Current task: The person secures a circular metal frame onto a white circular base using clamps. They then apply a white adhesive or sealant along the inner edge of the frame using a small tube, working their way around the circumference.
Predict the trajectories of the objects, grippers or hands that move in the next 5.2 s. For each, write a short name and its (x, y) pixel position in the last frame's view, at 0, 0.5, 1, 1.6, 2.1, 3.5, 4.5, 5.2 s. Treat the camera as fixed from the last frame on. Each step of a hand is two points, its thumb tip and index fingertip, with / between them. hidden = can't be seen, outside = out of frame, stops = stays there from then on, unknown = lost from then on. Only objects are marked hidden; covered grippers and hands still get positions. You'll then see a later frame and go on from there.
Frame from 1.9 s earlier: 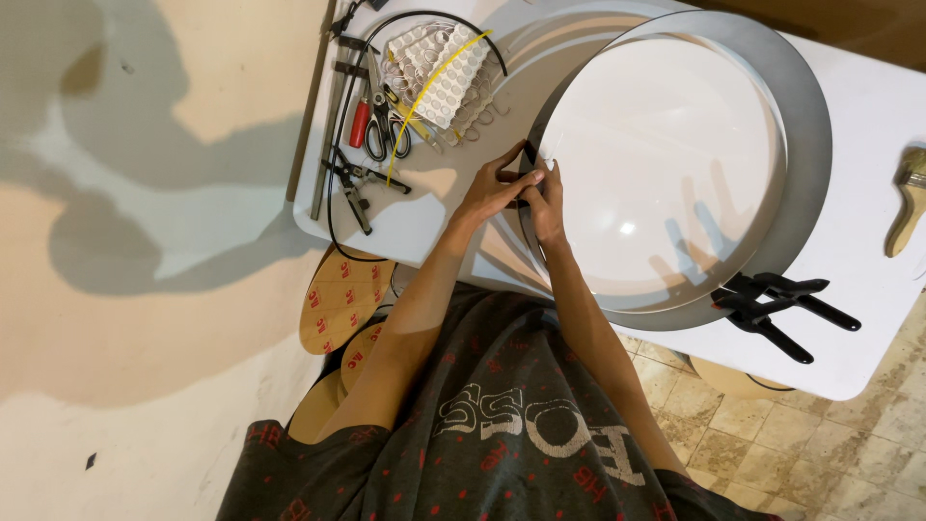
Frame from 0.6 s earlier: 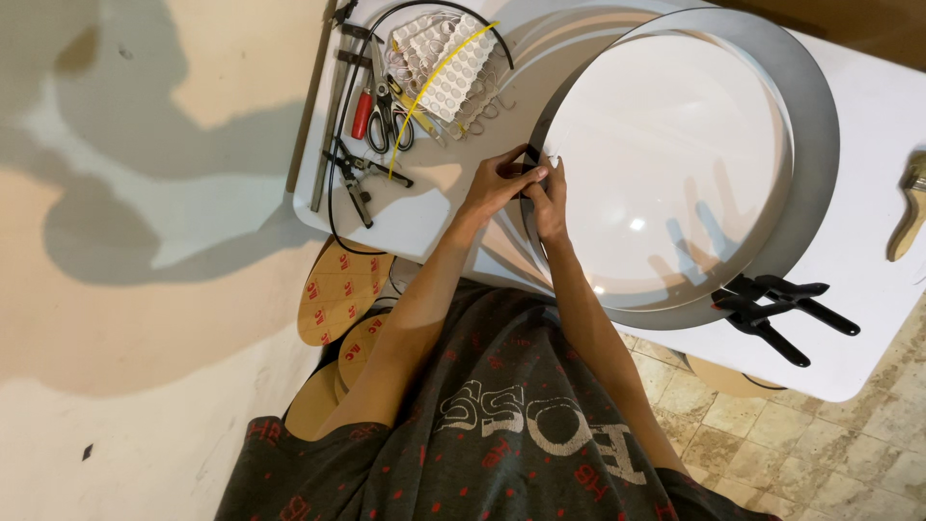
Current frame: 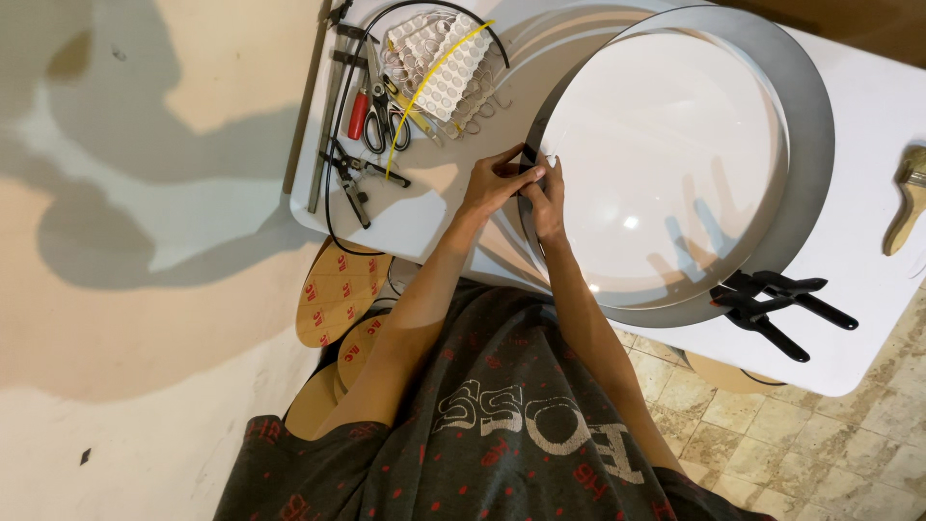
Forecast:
small white glue bottle: (551, 161) (558, 181) (583, 186) (574, 171) (569, 161) (602, 179) (569, 184) (567, 150)
circular frame with white base: (676, 166) (675, 168) (688, 178) (681, 185) (682, 185) (686, 177) (675, 180) (668, 180)
left hand: (544, 169)/(523, 145) (543, 164)/(522, 146) (540, 165)/(519, 147) (535, 167)/(518, 158) (533, 168)/(517, 159) (538, 164)/(519, 157) (544, 174)/(522, 166) (536, 184)/(517, 174)
right hand: (521, 190)/(530, 137) (551, 196)/(564, 164) (580, 190)/(580, 181) (583, 175)/(575, 163) (579, 168)/(574, 154) (600, 188)/(605, 178) (542, 186)/(554, 190) (526, 169)/(556, 160)

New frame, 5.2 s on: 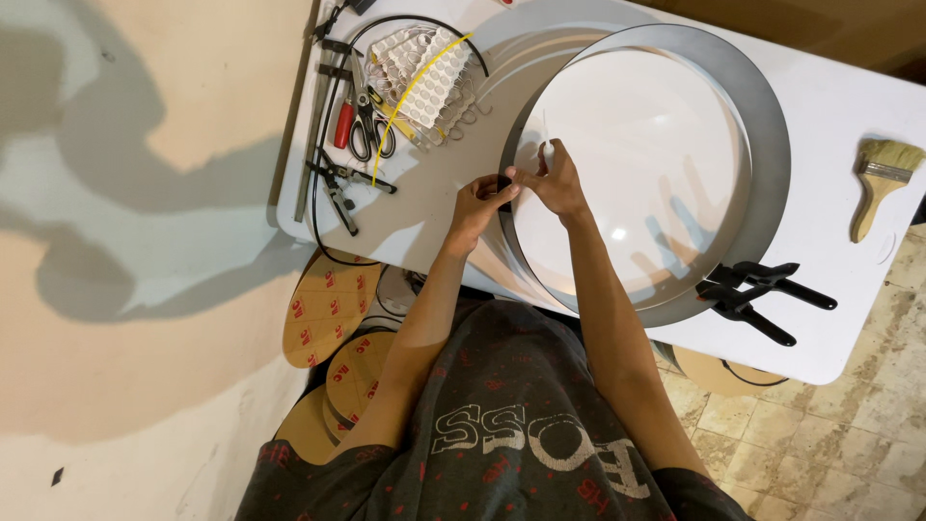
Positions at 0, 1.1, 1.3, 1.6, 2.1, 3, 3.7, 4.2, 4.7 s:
small white glue bottle: (548, 151) (540, 182) (540, 188) (600, 183) (555, 253) (568, 191) stops
circular frame with white base: (645, 175) (659, 181) (659, 180) (656, 180) (656, 166) (684, 131) (682, 140) stops
left hand: (520, 184)/(502, 178) (519, 178)/(501, 169) (519, 178)/(502, 169) (513, 176)/(497, 169) (499, 142)/(500, 148) (563, 168)/(530, 150) (561, 186)/(522, 165) stops
right hand: (510, 170)/(539, 161) (537, 189)/(536, 180) (539, 192)/(538, 190) (600, 185)/(592, 181) (541, 270)/(550, 260) (548, 215)/(554, 205) (551, 218)/(546, 197) stops

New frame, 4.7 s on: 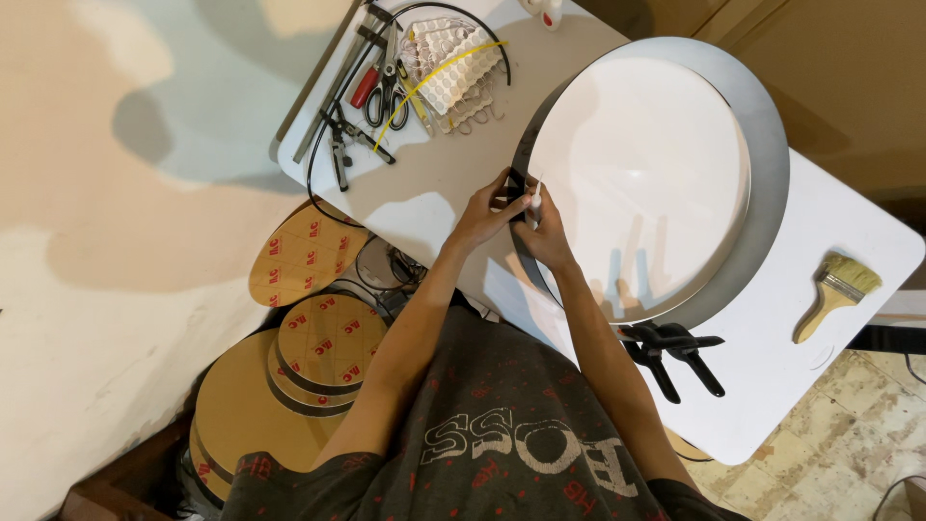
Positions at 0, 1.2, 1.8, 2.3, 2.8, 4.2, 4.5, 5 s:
small white glue bottle: (535, 200) (541, 176) (550, 173) (549, 174) (560, 147) (553, 176) (532, 216) (538, 207)
left hand: (535, 195)/(510, 167) (535, 208)/(512, 167) (545, 221)/(515, 159) (542, 224)/(514, 169) (539, 226)/(513, 176) (525, 210)/(510, 183) (524, 219)/(514, 194) (523, 208)/(508, 181)
right hand: (514, 225)/(513, 198) (514, 195)/(529, 182) (517, 201)/(545, 163) (524, 205)/(537, 172) (530, 155)/(550, 150) (527, 192)/(544, 183) (514, 234)/(523, 214) (515, 226)/(524, 210)

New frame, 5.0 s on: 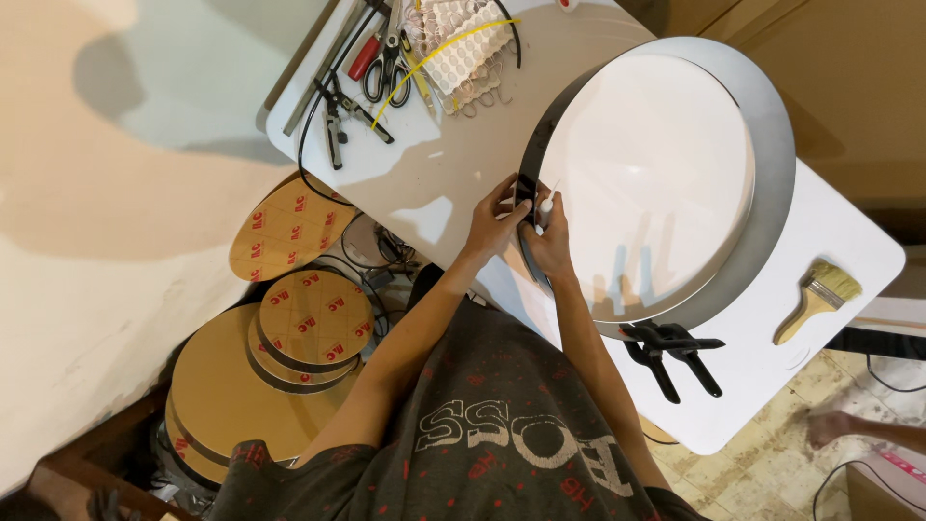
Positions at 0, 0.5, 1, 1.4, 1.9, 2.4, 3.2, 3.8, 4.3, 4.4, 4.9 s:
small white glue bottle: (547, 205) (544, 207) (546, 208) (545, 217) (550, 210) (550, 190) (551, 187) (568, 215) (566, 229) (566, 229) (574, 225)
left hand: (531, 204)/(515, 174) (530, 200)/(515, 168) (543, 194)/(518, 159) (543, 194)/(518, 159) (543, 200)/(519, 159) (544, 201)/(521, 161) (545, 199)/(523, 159) (543, 195)/(520, 164) (546, 196)/(516, 154) (545, 196)/(522, 160) (546, 199)/(524, 165)
right hand: (521, 223)/(532, 208) (526, 227)/(533, 209) (524, 225)/(532, 210) (521, 242)/(535, 223) (526, 232)/(531, 202) (527, 223)/(532, 193) (533, 222)/(533, 192) (544, 224)/(557, 220) (537, 238)/(554, 232) (537, 239)/(554, 233) (554, 229)/(562, 226)

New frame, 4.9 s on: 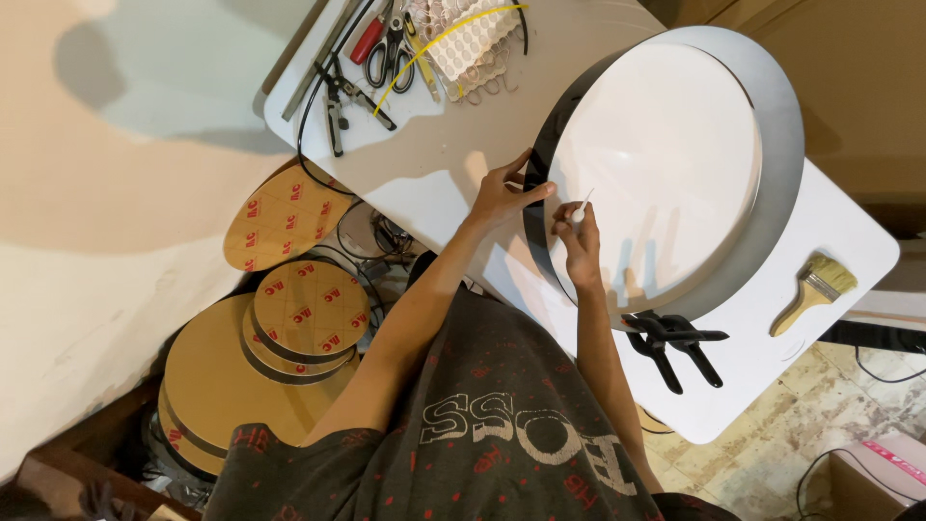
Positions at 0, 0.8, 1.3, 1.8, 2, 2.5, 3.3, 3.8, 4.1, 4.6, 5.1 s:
small white glue bottle: (579, 214) (546, 210) (556, 203) (559, 151) (562, 149) (563, 149) (562, 149) (567, 151) (564, 152) (565, 153) (591, 164)
right hand: (559, 219)/(566, 215) (534, 230)/(539, 206) (544, 226)/(545, 209) (543, 170)/(559, 145) (545, 170)/(547, 157) (542, 168)/(557, 147) (540, 170)/(546, 153) (541, 168)/(546, 156) (537, 168)/(545, 159) (538, 167)/(544, 157) (573, 159)/(569, 163)

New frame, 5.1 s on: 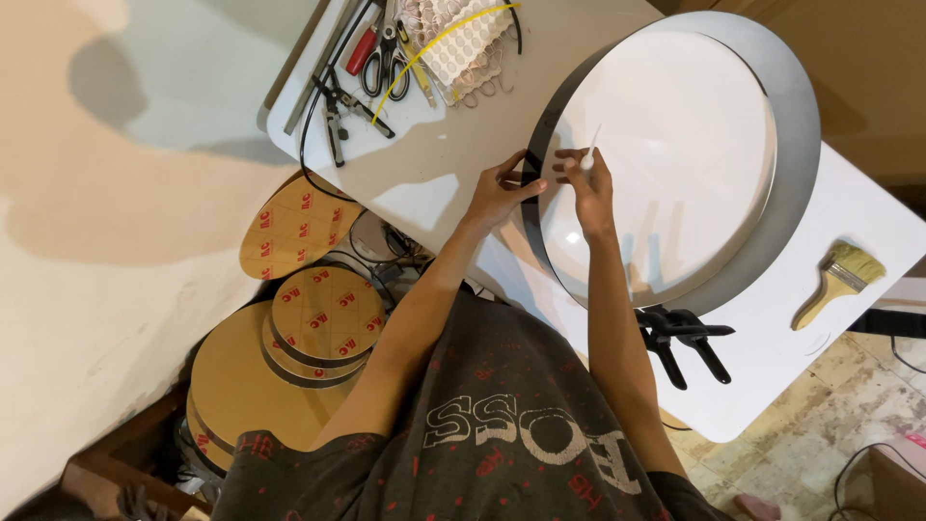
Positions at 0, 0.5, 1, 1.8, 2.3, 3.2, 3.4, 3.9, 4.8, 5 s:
small white glue bottle: (587, 161) (580, 197) (588, 195) (627, 193) (622, 187) (591, 181) stops
circular frame with white base: (671, 168) (679, 172) (711, 166) (749, 161) (742, 160) (716, 168) stops
left hand: (546, 183)/(524, 151) (548, 181)/(525, 151) (588, 178)/(549, 141) (630, 184)/(589, 131) (611, 174)/(583, 121) (594, 167)/(561, 126) stops
right hand: (568, 157)/(565, 161) (563, 197)/(562, 203) (561, 204)/(567, 185) (581, 207)/(599, 194) (570, 197)/(589, 180) (569, 198)/(579, 179) stops

